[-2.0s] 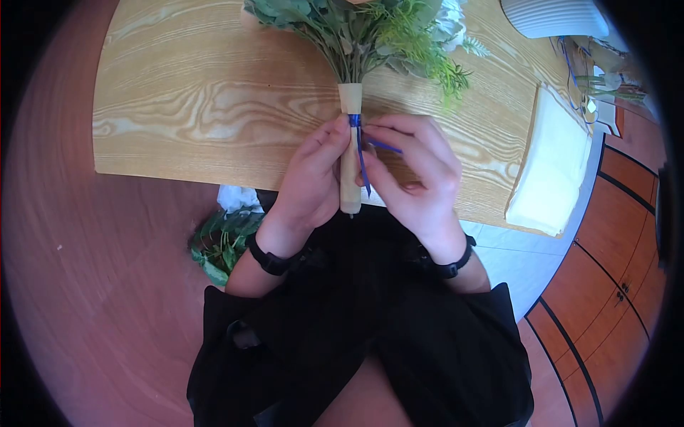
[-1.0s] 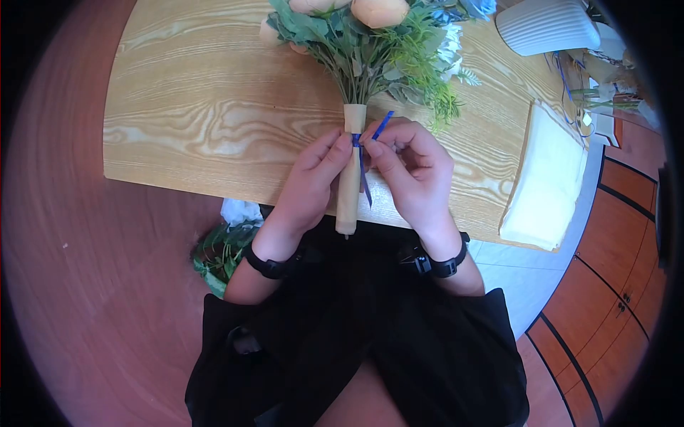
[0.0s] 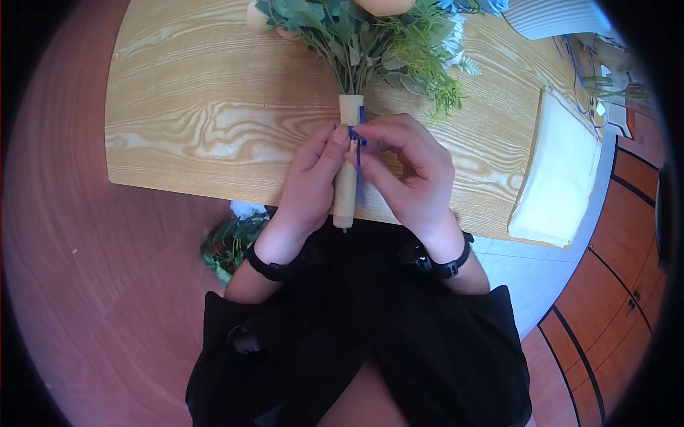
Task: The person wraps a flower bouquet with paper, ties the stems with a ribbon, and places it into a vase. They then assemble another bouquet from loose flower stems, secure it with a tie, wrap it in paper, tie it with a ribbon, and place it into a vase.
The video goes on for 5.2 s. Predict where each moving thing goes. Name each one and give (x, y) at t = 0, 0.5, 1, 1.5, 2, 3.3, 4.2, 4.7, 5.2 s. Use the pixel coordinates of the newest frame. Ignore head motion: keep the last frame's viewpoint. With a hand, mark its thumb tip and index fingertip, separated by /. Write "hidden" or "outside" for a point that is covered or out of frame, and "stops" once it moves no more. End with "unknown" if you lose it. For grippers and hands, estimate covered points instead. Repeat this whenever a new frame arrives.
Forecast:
left hand: (338, 129)/(361, 132) (337, 127)/(359, 140) (340, 133)/(365, 147) (355, 139)/(357, 115) (345, 134)/(344, 130) (340, 155)/(342, 151) (354, 142)/(350, 133) (358, 142)/(349, 124) (352, 141)/(350, 134)
right hand: (364, 149)/(362, 130) (363, 147)/(360, 132) (371, 136)/(363, 134) (374, 131)/(365, 130) (371, 136)/(363, 134) (365, 140)/(360, 133) (375, 135)/(375, 129) (369, 141)/(373, 136) (371, 142)/(375, 133)

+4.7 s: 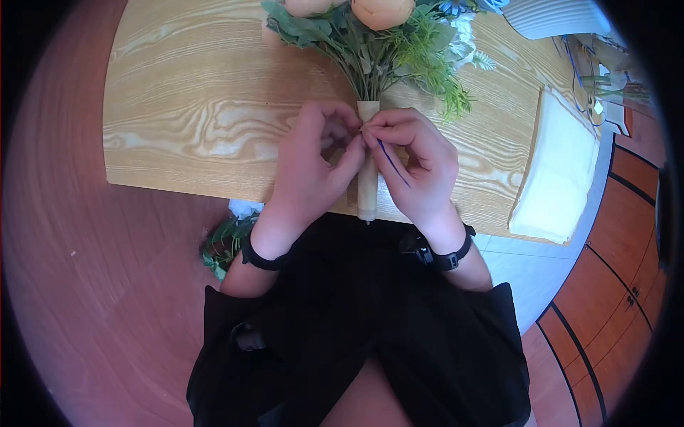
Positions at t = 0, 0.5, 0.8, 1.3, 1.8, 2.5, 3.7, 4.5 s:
pastel flower bouquet with paper-wrapped stems: (374, 48) (375, 47) (378, 45) (373, 48) (367, 54) (373, 60) stops
blue ribbon: (370, 133) (368, 136) (371, 133) (367, 135) (351, 139) (358, 139) (365, 154) (369, 153)
left hand: (363, 141)/(354, 122) (358, 139)/(355, 132) (341, 138)/(340, 136) (329, 133)/(328, 136) (333, 130)/(330, 131) (338, 134)/(340, 131) (358, 147)/(363, 134) (362, 148)/(362, 139)
right hand: (374, 139)/(379, 135) (376, 140)/(381, 131) (391, 135)/(392, 129) (391, 137)/(394, 135) (367, 149)/(369, 146) (365, 143)/(363, 135) (378, 154)/(371, 147) (383, 153)/(376, 146)

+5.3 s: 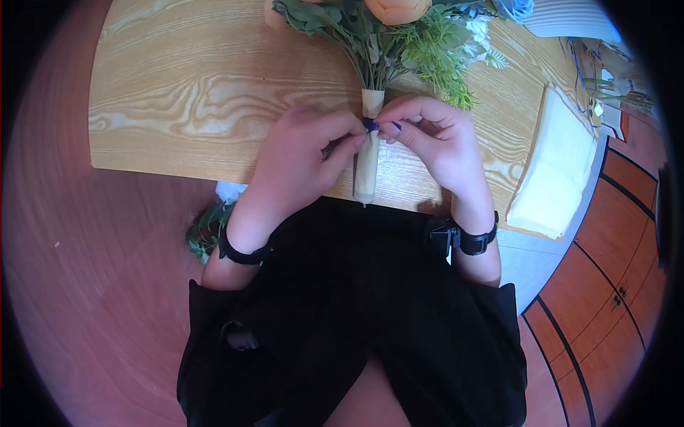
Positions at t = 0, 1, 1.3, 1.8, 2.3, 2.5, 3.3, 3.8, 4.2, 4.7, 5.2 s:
left hand: (357, 141)/(355, 136) (367, 134)/(366, 124) (368, 131)/(366, 123) (366, 132)/(368, 122) (366, 129)/(368, 119) (368, 129)/(369, 118) (375, 124)/(373, 117) (374, 125)/(372, 115) (373, 123)/(385, 113) (373, 125)/(376, 115) (357, 121)/(360, 115)
right hand: (389, 127)/(381, 118) (387, 129)/(382, 122) (388, 127)/(385, 125) (388, 128)/(385, 124) (388, 131)/(385, 124) (388, 131)/(388, 123) (392, 129)/(396, 124) (389, 132)/(399, 132) (392, 129)/(395, 125) stops

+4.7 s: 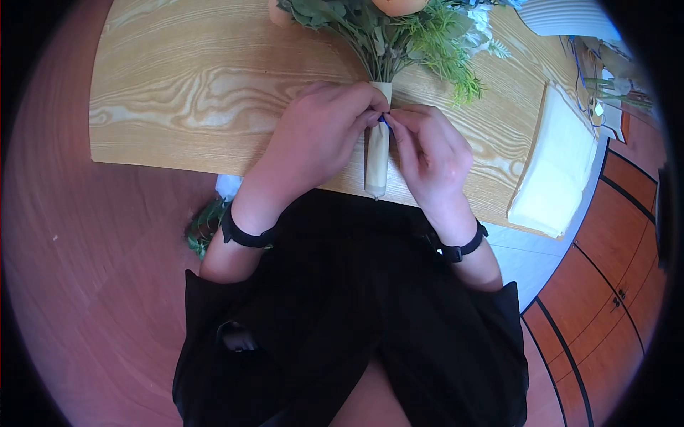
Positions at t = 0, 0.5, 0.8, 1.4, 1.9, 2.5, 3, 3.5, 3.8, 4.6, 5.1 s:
pastel flower bouquet with paper-wrapped stems: (388, 34) (386, 34) (386, 33) (391, 29) (394, 25) outside (500, 11) outside hidden hidden hidden
blue ribbon: (383, 118) (376, 115) (373, 115) (376, 116) (375, 117) (368, 123) (396, 139) (287, 192) hidden hidden hidden
left hand: (375, 116)/(377, 107) (359, 112)/(362, 107) (346, 110)/(351, 104) (356, 114)/(355, 108) (355, 111)/(351, 102) (377, 143)/(360, 138) (396, 166)/(393, 164) (309, 208)/(318, 201) (235, 164)/(236, 137) (144, 121)/(154, 114) (140, 124)/(150, 117)
right hand: (393, 121)/(399, 116) (398, 123)/(399, 118) (402, 130)/(401, 128) (401, 128)/(403, 126) (402, 130)/(404, 122) (378, 113)/(379, 113) (391, 116)/(384, 97) (344, 185)/(332, 143) outside unknown

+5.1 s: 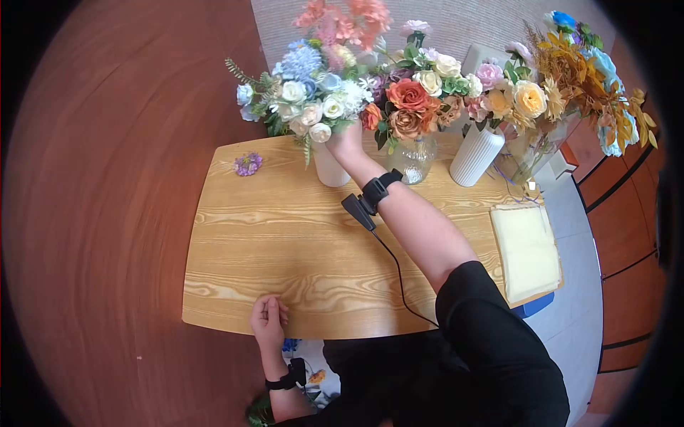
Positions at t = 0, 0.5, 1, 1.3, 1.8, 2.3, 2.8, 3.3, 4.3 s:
pastel flower bouquet with paper-wrapped stems: (315, 83) (301, 90) (263, 106) (273, 103) (275, 109) (280, 105) (283, 107) (280, 104) (284, 109)
white ribbed vase: (330, 163) (330, 163) (300, 182) (304, 178) (299, 178) (300, 178) (299, 178) (298, 176) (312, 179)
left hand: (273, 299)/(279, 297) (289, 290)/(291, 288) (298, 170)/(276, 146) (301, 166)/(284, 142) (283, 162)/(266, 148) (263, 156)/(269, 144) (266, 157)/(267, 149) (291, 179)/(263, 166) (325, 195)/(281, 177)
right hand: (321, 118)/(324, 104) (304, 124)/(304, 111) (278, 135)/(280, 119) (280, 144)/(274, 130) (284, 154)/(277, 139) (292, 161)/(285, 142) (293, 157)/(292, 134) (314, 164)/(323, 139) (303, 179)/(308, 131)

